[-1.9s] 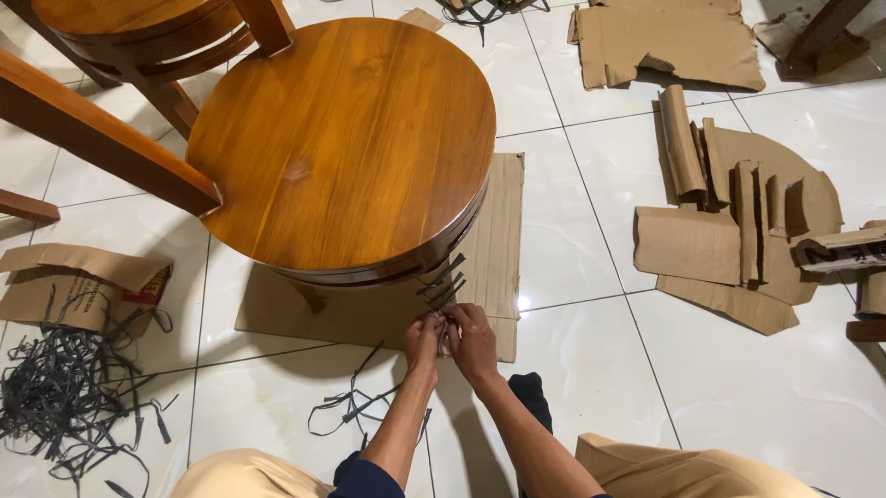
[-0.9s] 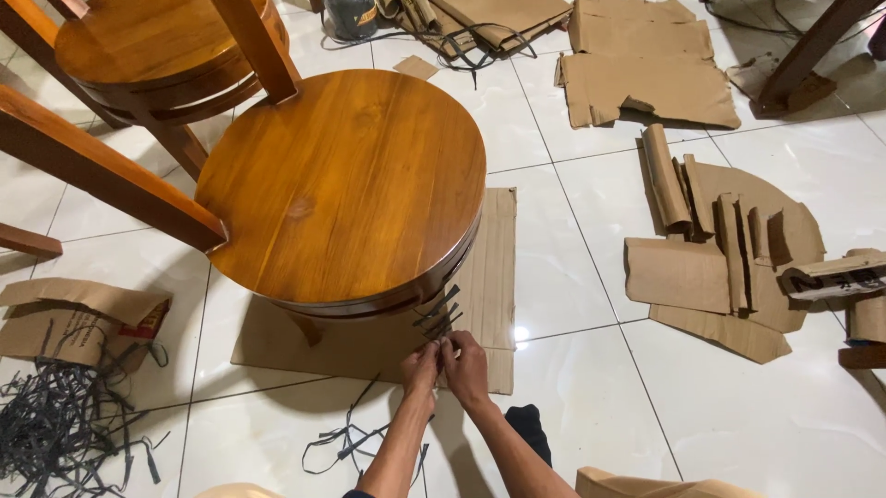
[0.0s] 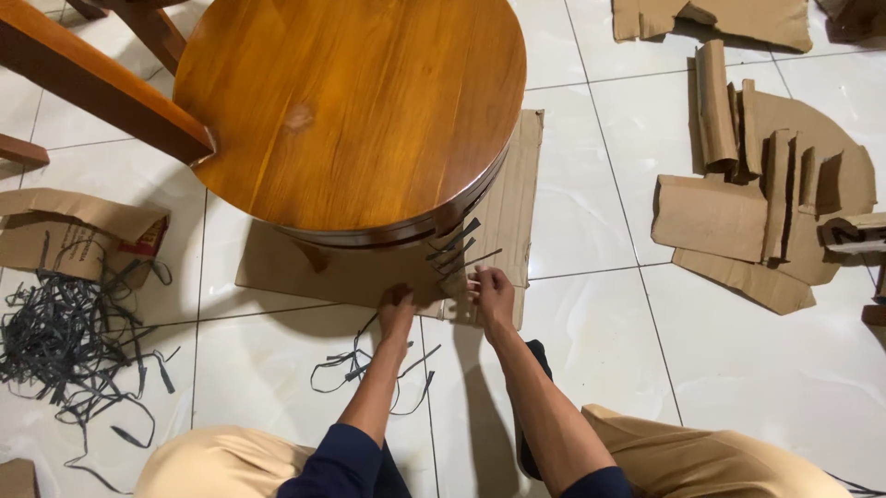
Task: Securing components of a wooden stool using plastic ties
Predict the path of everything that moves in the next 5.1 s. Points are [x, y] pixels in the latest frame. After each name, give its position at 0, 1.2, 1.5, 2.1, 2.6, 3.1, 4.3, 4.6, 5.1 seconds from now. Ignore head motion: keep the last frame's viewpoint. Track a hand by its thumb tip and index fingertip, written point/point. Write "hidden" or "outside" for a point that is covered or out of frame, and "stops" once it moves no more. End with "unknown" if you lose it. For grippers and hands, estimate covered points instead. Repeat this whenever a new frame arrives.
black plastic tie: [371, 368] [384, 386] [415, 392] [432, 427] [500, 399] [475, 294] [426, 305] [433, 320] [434, 317]
left hand: [412, 281]/[410, 287] [364, 342]/[369, 334] [417, 355]/[418, 351] [433, 388]/[438, 390] [485, 421]/[485, 420] [424, 324]/[424, 297] [399, 318]/[405, 314] [425, 324]/[432, 324] [431, 326]/[440, 328]
right hand: [480, 267]/[475, 269] [422, 352]/[423, 351] [423, 351]/[420, 356] [446, 323]/[433, 323] [509, 313]/[502, 316] [501, 297]/[496, 298] [465, 304]/[464, 300] [458, 307]/[448, 303] [446, 305]/[439, 307]

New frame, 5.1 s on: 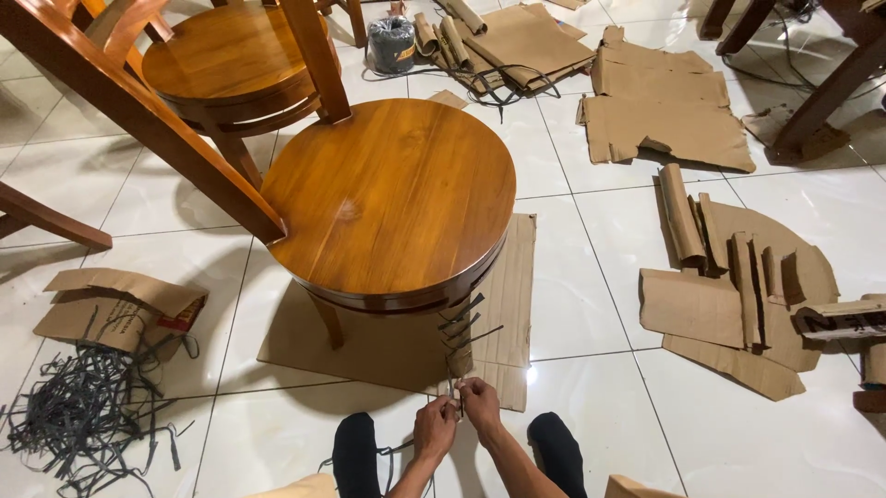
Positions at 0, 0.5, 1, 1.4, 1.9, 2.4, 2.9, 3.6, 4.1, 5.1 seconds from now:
black plastic tie: [455, 387] [457, 382] [464, 374] [458, 373] [455, 369] [455, 368] [455, 371] [455, 375] stops
left hand: [448, 407]/[456, 410] [461, 408]/[464, 408] [460, 383]/[461, 380] [451, 388]/[455, 386] [440, 370]/[445, 372] [449, 376]/[455, 373] [446, 376]/[456, 376] [452, 388]/[452, 380] [445, 390]/[446, 385] [430, 380]/[414, 367]
right hand: [462, 387]/[455, 388] [464, 380]/[457, 380] [472, 368]/[468, 374] [466, 377]/[464, 367] [464, 371]/[465, 373] [463, 371]/[463, 377] [462, 374]/[464, 367] [459, 386]/[463, 382] [470, 392]/[470, 378] [481, 372]/[474, 374]

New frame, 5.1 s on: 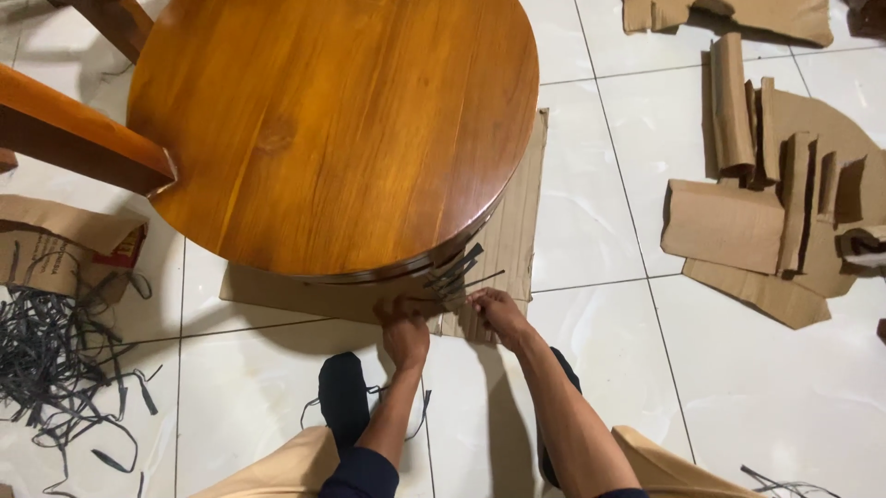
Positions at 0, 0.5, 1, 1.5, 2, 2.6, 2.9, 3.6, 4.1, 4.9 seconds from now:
left hand: [418, 307]/[400, 291] [434, 305]/[432, 322] [445, 303]/[446, 311] [446, 302]/[446, 309] [451, 299]/[446, 304] [447, 308]/[450, 305] [445, 308]/[449, 309] [436, 308]/[443, 307] stops
right hand: [475, 297]/[468, 299] [462, 305]/[462, 306] [465, 311]/[455, 317] [454, 315]/[450, 321] [459, 306]/[457, 316] [457, 306]/[456, 310] [453, 306]/[455, 309] [442, 315]/[447, 305] [451, 305]/[455, 304] [452, 305]/[454, 304]

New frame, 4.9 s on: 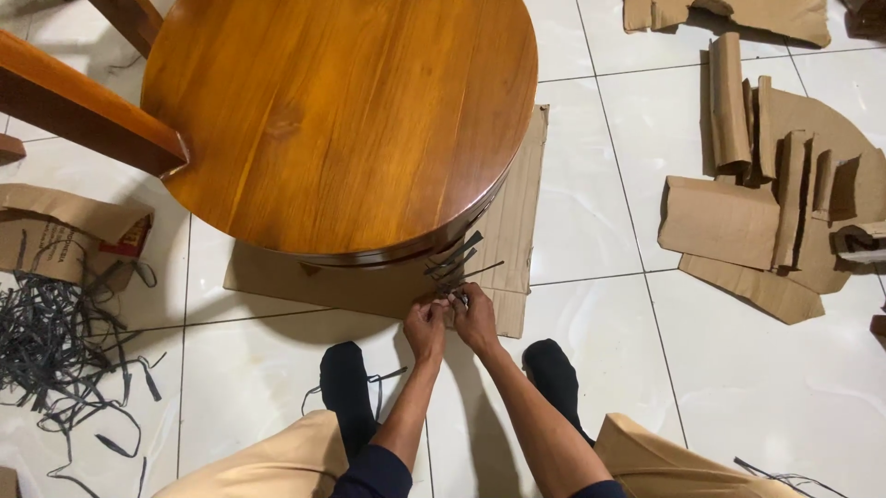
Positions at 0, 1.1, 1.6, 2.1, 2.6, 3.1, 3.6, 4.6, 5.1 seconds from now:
black plastic tie: [377, 379] [377, 379] [377, 379] [377, 379] [421, 386] [434, 369] [484, 347] [460, 304] [447, 320]
left hand: [438, 305]/[441, 304] [444, 302]/[446, 304] [434, 314]/[431, 313] [404, 386]/[402, 384] [411, 420]/[412, 411] [428, 341]/[433, 341] [408, 333]/[403, 315] [434, 304]/[429, 315] [448, 326]/[450, 322]
right hand: [452, 297]/[455, 296] [466, 289]/[462, 292] [463, 286]/[463, 293] [461, 367]/[461, 368] [436, 391]/[434, 389] [444, 354]/[425, 365] [518, 306]/[514, 305] [482, 309]/[473, 314] [452, 323]/[444, 332]

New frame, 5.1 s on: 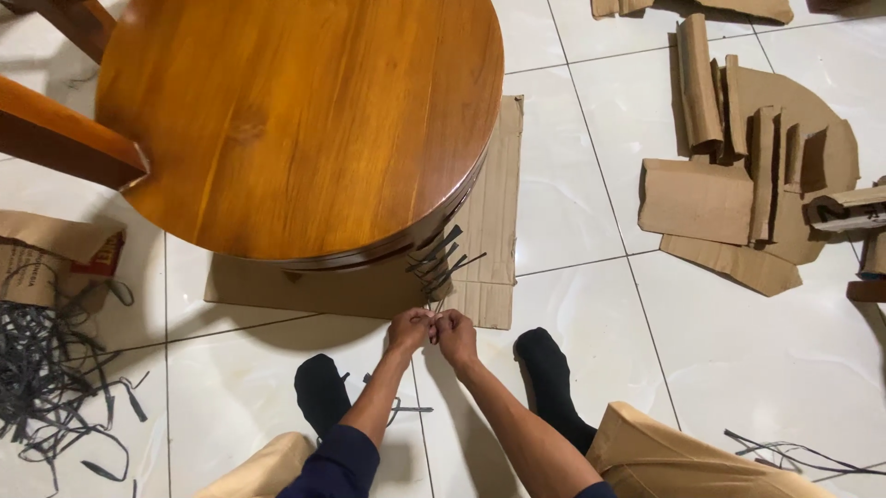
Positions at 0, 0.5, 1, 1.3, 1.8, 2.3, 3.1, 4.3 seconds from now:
left hand: [436, 319]/[438, 315] [441, 313]/[440, 309] [437, 310]/[433, 309] [438, 318]/[435, 315] [434, 316]/[431, 311] [433, 316]/[431, 302] [432, 307]/[435, 299] [419, 305]/[430, 317]
right hand: [439, 316]/[432, 325] [441, 319]/[437, 329] [444, 327]/[435, 332] [443, 332]/[437, 338] [444, 328]/[444, 335] [441, 307]/[442, 317] [444, 318]/[445, 327] [439, 298]/[434, 300]

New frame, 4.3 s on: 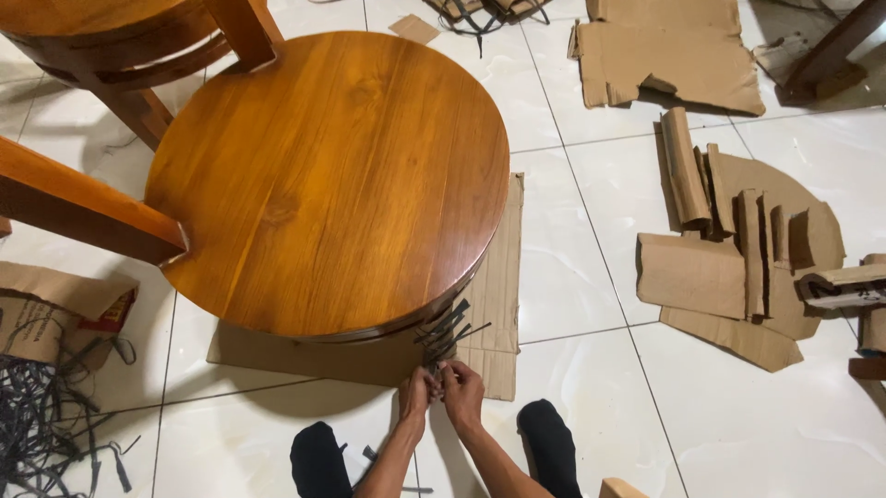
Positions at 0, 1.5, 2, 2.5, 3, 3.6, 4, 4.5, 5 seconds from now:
black plastic tie: [436, 372] [446, 383] [443, 385] [447, 383] [444, 384] [446, 386] [447, 389] [447, 389] [444, 382]
left hand: [423, 373]/[434, 386] [432, 380]/[438, 383] [450, 382]/[448, 377] [445, 387]/[449, 383] [442, 380]/[443, 377] [437, 373]/[442, 368] [439, 382]/[444, 373] [445, 384]/[441, 377] [447, 385]/[451, 385]
right hand: [444, 368]/[439, 369] [468, 389]/[460, 388] [447, 404]/[440, 410] [460, 392]/[455, 394] [453, 394]/[455, 398] [461, 401]/[454, 406] [455, 401]/[455, 411] [464, 411]/[457, 412] [453, 403]/[452, 411]

